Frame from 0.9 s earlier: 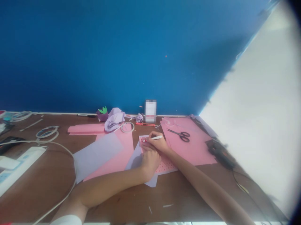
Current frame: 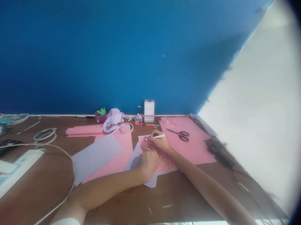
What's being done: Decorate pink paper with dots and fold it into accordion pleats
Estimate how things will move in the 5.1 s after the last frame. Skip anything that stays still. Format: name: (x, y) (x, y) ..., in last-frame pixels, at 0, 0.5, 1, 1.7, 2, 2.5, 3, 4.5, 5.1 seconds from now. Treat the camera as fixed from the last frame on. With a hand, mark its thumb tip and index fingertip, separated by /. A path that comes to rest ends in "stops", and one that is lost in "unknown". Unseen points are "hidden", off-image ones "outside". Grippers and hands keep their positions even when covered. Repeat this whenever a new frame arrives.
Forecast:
white marker pen: (158, 137) (157, 137) (159, 136) (161, 136) (161, 136) (163, 135) stops
right hand: (152, 138)/(153, 139) (151, 138)/(152, 139) (153, 137)/(154, 138) (155, 136)/(157, 138) (155, 136)/(156, 138) (157, 136)/(158, 137) (157, 136)/(158, 138) (159, 135)/(160, 137) (159, 135)/(159, 137)

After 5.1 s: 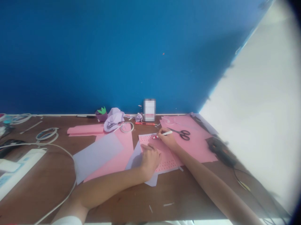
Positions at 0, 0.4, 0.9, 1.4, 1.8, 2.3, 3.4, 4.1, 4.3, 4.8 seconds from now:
right hand: (160, 134)/(160, 136) (159, 134)/(160, 136) (159, 135)/(160, 136) (160, 131)/(164, 135) (161, 134)/(163, 135) (161, 134)/(162, 136) (162, 134)/(164, 135) (164, 133)/(166, 135) stops

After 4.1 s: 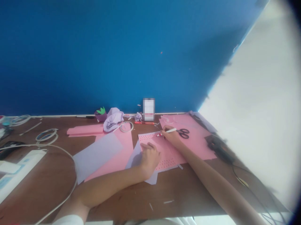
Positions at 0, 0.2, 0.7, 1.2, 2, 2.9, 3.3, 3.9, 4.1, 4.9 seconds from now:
white marker pen: (169, 131) (169, 131) (170, 131) (172, 131) (173, 131) (174, 130) stops
right hand: (164, 132)/(165, 134) (164, 133)/(165, 134) (165, 132)/(166, 134) (166, 132)/(167, 134) (167, 131)/(169, 133) (168, 130)/(171, 132) stops

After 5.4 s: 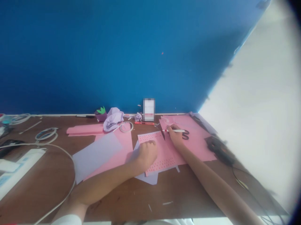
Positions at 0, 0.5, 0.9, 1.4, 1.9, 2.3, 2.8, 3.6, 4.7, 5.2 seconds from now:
pink paper with dotted borders: (157, 152) (156, 151) (158, 153) (155, 146) (156, 144) (153, 139) (150, 137) (153, 127) (151, 133) (154, 135)
left hand: (153, 148)/(151, 146) (144, 133)/(142, 130) (142, 134)/(144, 130) (142, 130)/(144, 131) (144, 127)/(147, 127) (140, 123)/(143, 122) (137, 121)/(138, 119) (141, 123)/(139, 116) (143, 128)/(145, 125) (141, 126)/(147, 124)
right hand: (169, 127)/(170, 132) (171, 126)/(171, 125) (175, 125)/(175, 120) (182, 127)/(178, 121) (181, 128)/(180, 119) (163, 134)/(159, 130) (159, 140)/(158, 128) (165, 128)/(164, 126) (164, 128)/(163, 129) (166, 129)/(162, 128)

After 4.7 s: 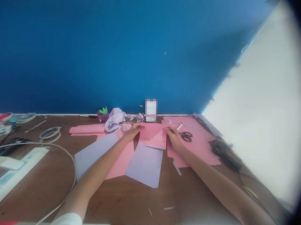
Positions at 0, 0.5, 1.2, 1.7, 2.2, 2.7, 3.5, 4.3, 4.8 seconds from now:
pink paper with dotted borders: (153, 134) (156, 136) (152, 130) (151, 130) (151, 132) (152, 132) (159, 135) stops
left hand: (145, 129)/(147, 126) (143, 126)/(149, 125) (152, 130)/(152, 121) (151, 127)/(149, 119) (151, 125)/(149, 119) (151, 126)/(149, 118) (151, 126)/(153, 126) (155, 128)/(157, 128) (155, 128)/(158, 128)
right hand: (166, 130)/(165, 130) (168, 130)/(164, 130) (173, 122)/(166, 120) (162, 129)/(160, 132) (161, 129)/(160, 133) (161, 129)/(161, 134) (168, 129)/(164, 128) (169, 123)/(168, 124) (170, 121)/(169, 125)

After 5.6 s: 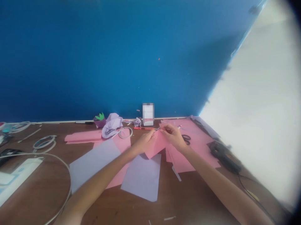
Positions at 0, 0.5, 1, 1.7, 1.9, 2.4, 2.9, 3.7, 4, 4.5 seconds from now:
pink paper with dotted borders: (155, 144) (155, 143) (157, 143) (156, 144) (156, 144) (158, 143) (158, 137) (158, 141) stops
right hand: (162, 130)/(161, 129) (164, 130)/(163, 129) (164, 129)/(164, 128) (165, 130)/(163, 125) (164, 130)/(163, 125) (164, 129)/(163, 126) (162, 132)/(162, 123) (167, 128)/(165, 132) (171, 126)/(166, 129) (167, 129)/(167, 135)

